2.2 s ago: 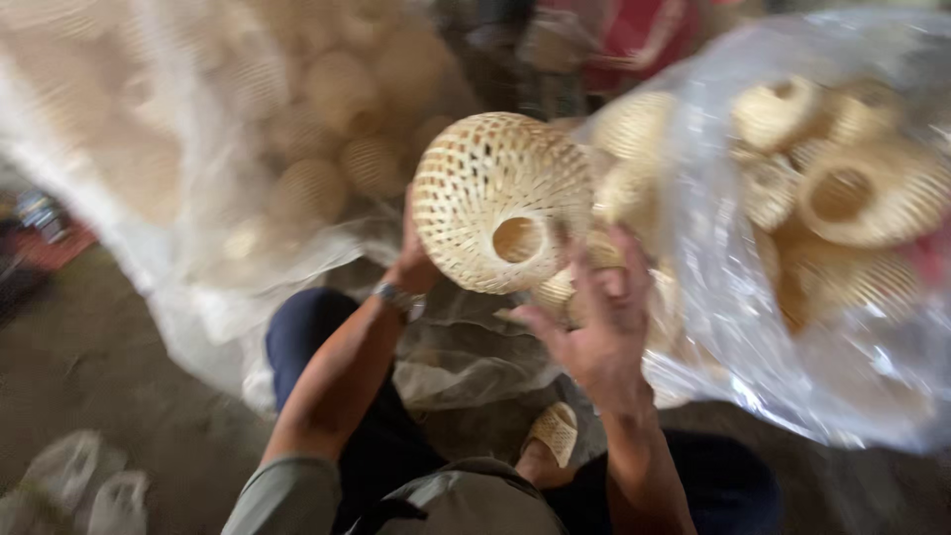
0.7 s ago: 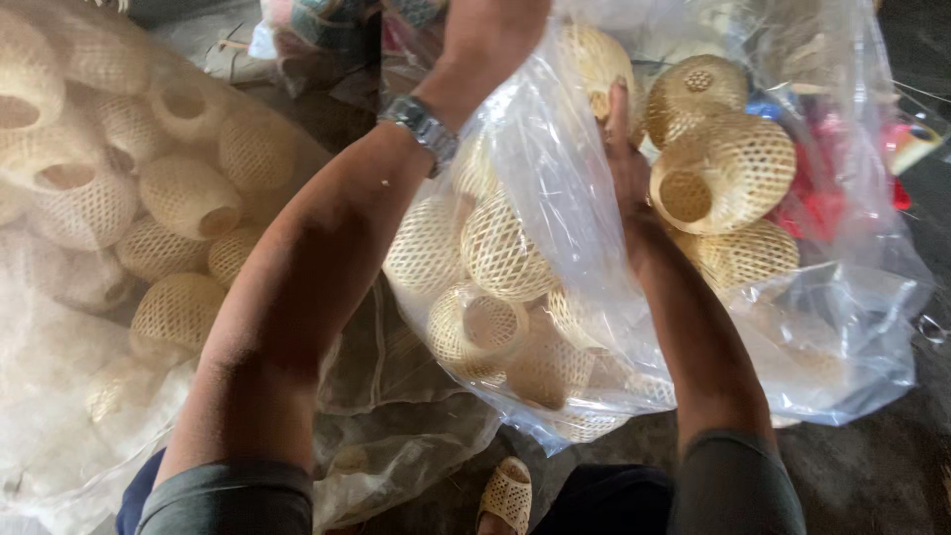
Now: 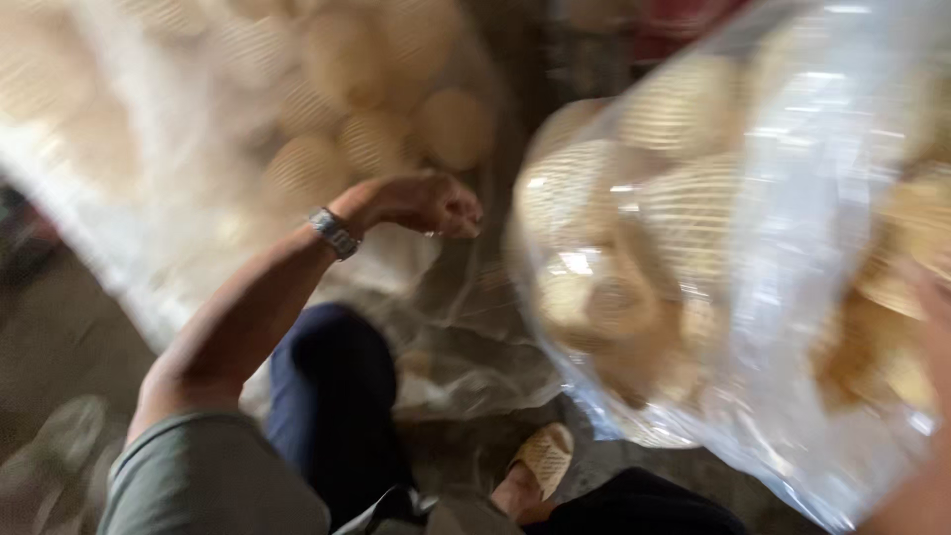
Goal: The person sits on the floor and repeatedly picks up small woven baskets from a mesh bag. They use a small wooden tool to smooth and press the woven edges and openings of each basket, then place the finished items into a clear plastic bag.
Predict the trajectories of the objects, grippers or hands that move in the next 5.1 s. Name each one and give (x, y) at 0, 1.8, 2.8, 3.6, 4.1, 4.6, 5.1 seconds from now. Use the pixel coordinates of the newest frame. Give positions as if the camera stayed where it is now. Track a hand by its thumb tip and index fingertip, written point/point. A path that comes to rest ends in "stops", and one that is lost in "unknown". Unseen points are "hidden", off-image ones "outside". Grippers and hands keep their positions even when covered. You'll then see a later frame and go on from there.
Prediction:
woven bamboo basket: hidden (354, 232) (444, 173) (508, 228) (575, 233) (597, 238) (616, 223)
cylindrical wooden tool: hidden hidden (629, 480) (533, 457) (569, 422) (566, 407) (587, 459)
white mesh bag: (267, 163) (279, 167) outside stops
left hand: (470, 230)/(471, 220) (371, 242)/(364, 239) (259, 61)/(332, 66) (402, 157)/(455, 160) (415, 303)/(447, 205) (494, 376)/(498, 282) (473, 341)/(471, 250)
right hand: (857, 311)/(867, 309) (563, 408)/(566, 387) (588, 415)/(599, 360) (446, 435)/(569, 331) (645, 399)/(619, 302) (687, 359)/(591, 308) (637, 415)/(679, 345)

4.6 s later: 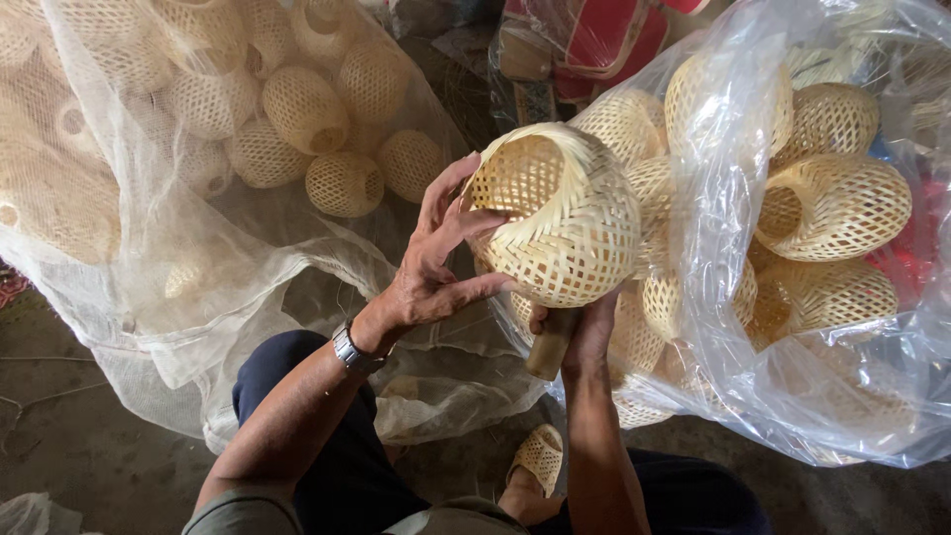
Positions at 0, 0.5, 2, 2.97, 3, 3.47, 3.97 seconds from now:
woven bamboo basket: (551, 214) (569, 195) (872, 278) stops
cylindrical wooden tool: (553, 339) (577, 348) outside outside (949, 480) (844, 533) (512, 447)
clear plastic bag: (743, 238) (743, 238) (693, 265) (697, 264) (695, 264) (708, 244) (708, 244)
left hand: (510, 292)/(506, 223) (496, 265)/(488, 204) (886, 334)/(932, 328) (691, 336)/(752, 339) (664, 351)/(717, 345) (365, 285)/(367, 265) (320, 340)/(331, 321)
right hand: (626, 280)/(556, 266) (602, 304)/(618, 262) (943, 401)/(943, 364) (915, 454)/(924, 440) (897, 460)/(909, 444) (809, 460)/(811, 432) (494, 425)/(502, 412)

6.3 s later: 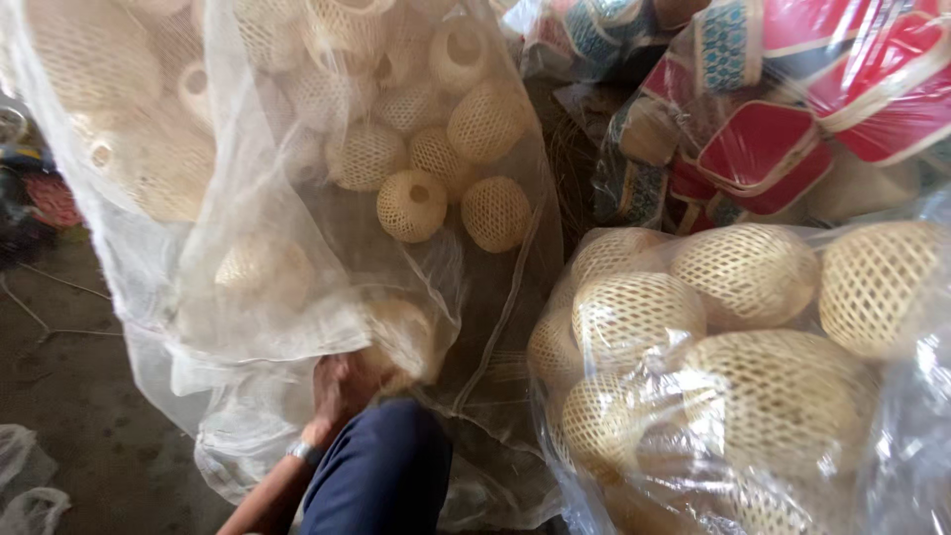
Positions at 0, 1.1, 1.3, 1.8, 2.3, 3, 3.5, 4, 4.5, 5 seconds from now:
woven bamboo basket: (391, 342) (634, 434) (618, 382) (643, 424) (680, 433) (710, 433) (658, 409) (632, 406) (592, 350) (583, 347)
cylindrical wooden tool: hidden outside outside outside outside outside outside outside (702, 475) (697, 456)
white mesh bag: (312, 223) (281, 319) stops
left hand: (370, 363)/(359, 333) (556, 303)/(594, 294) (525, 261)/(577, 286) (560, 288)/(619, 318) (572, 360)/(614, 296) outside/(686, 396) (642, 525)/(684, 390) (641, 521)/(675, 380) (600, 457)/(666, 386) (605, 456)/(651, 360)

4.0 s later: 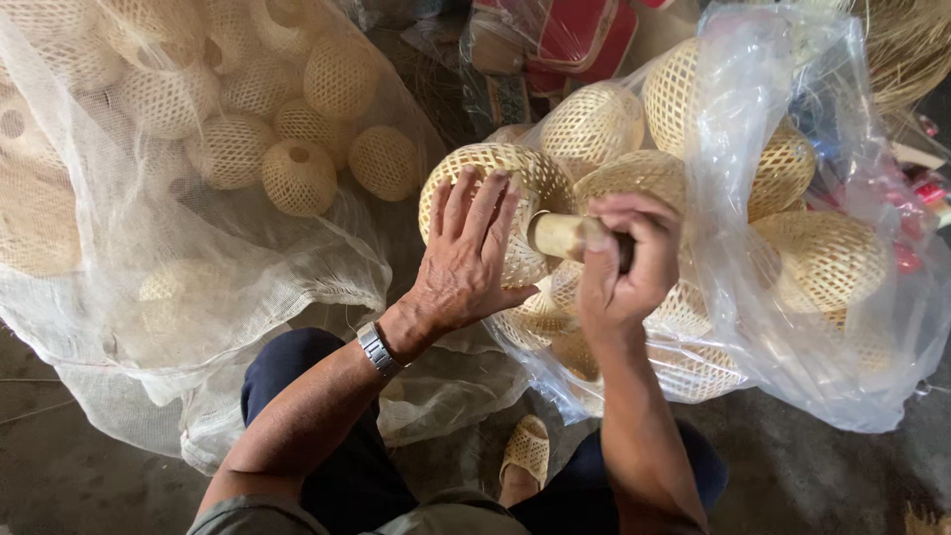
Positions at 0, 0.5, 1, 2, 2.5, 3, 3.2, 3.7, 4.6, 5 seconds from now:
woven bamboo basket: (495, 215) (461, 194) (454, 194) (514, 230) (578, 319) (579, 375) (592, 386) (579, 401) (579, 414) (578, 398)
cylindrical wooden tool: (576, 239) (553, 241) (553, 237) (557, 313) (558, 306) (559, 299) (573, 314) (527, 297) (547, 300) (552, 290)
left hand: (533, 295)/(508, 180) (501, 274)/(510, 192) (504, 272)/(495, 178) (423, 191)/(476, 163) (507, 316)/(522, 206) (543, 385)/(589, 254) (553, 413)/(614, 298) (529, 377)/(582, 284) (540, 396)/(587, 316) (550, 384)/(584, 301)
right hand: (594, 220)/(602, 211) (555, 242)/(576, 234) (554, 255)/(568, 239) (535, 315)/(540, 295) (541, 298)/(546, 277) (543, 335)/(549, 314) (545, 353)/(552, 332) (532, 358)/(539, 335) (532, 350)/(541, 325) (524, 360)/(532, 333)

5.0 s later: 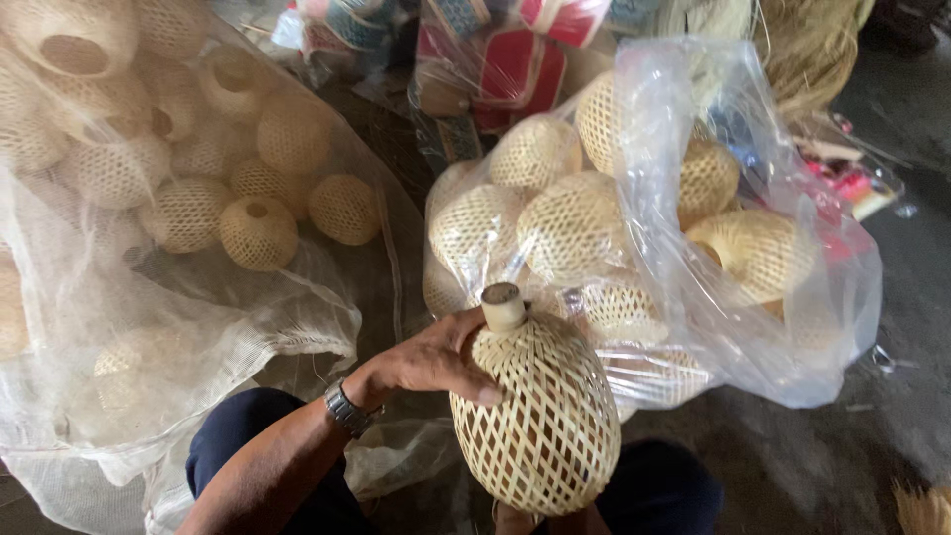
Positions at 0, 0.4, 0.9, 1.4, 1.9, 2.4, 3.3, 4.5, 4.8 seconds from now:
woven bamboo basket: (535, 412) (470, 334) (480, 333) (462, 289) (445, 281) (422, 249) (434, 254) (428, 261) (418, 267)
cylindrical wooden tool: (504, 309) (422, 242) (509, 315) (497, 303) (506, 288) (511, 316) (504, 338) (498, 344) (483, 356)
left hand: (493, 400)/(526, 316) (430, 339)/(453, 238) (491, 400)/(498, 272) (486, 350)/(487, 243) (486, 343)/(464, 232) (336, 200)/(360, 224) (357, 208)/(353, 241) (361, 212)/(349, 248) (358, 210)/(347, 240)
right hand: (485, 381)/(489, 354) (475, 440)/(470, 410) (482, 328)/(504, 288) (473, 299)/(503, 290) (509, 268)/(518, 271) (505, 334)/(509, 308) (482, 348)/(485, 332) (485, 352)/(485, 337) (480, 367)/(480, 365)

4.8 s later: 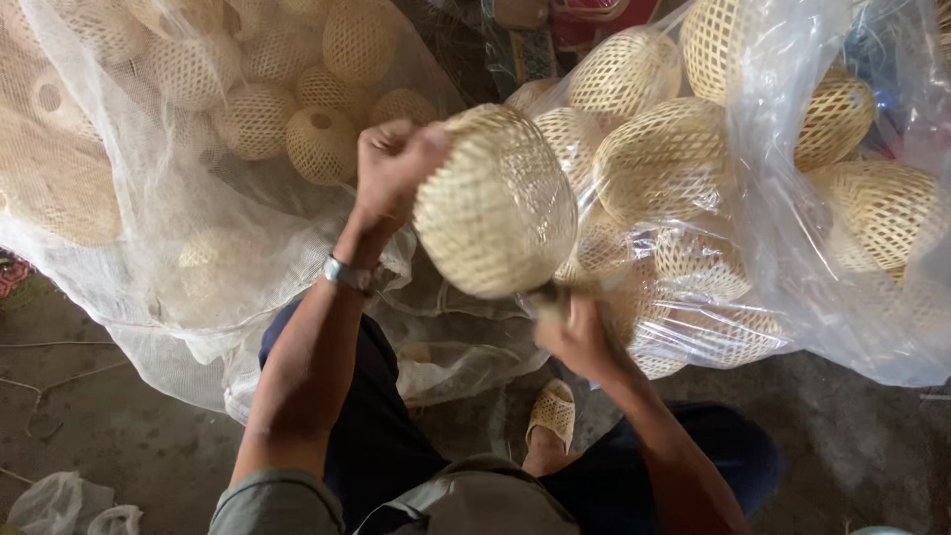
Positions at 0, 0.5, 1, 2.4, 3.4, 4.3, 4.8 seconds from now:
woven bamboo basket: (495, 201) (495, 216) (470, 166) (795, 264) (897, 46) (882, 50) hidden
cylindrical wooden tool: (547, 303) (539, 373) (614, 302) (849, 419) (942, 119) outside (615, 348)
clear plastic bag: (740, 193) (740, 193) (740, 193) (740, 193) (774, 194) (796, 187) (796, 187)
left hand: (439, 131)/(423, 164) (403, 147)/(412, 164) (389, 144)/(395, 103) (692, 167)/(714, 165) (703, 188)/(717, 180) (586, 249)/(623, 214) (364, 282)/(363, 271)
right hand: (542, 314)/(541, 312) (541, 435)/(538, 406) (598, 330)/(593, 300) (770, 384)/(881, 372) (921, 168)/outside (943, 241)/outside (607, 373)/(606, 322)

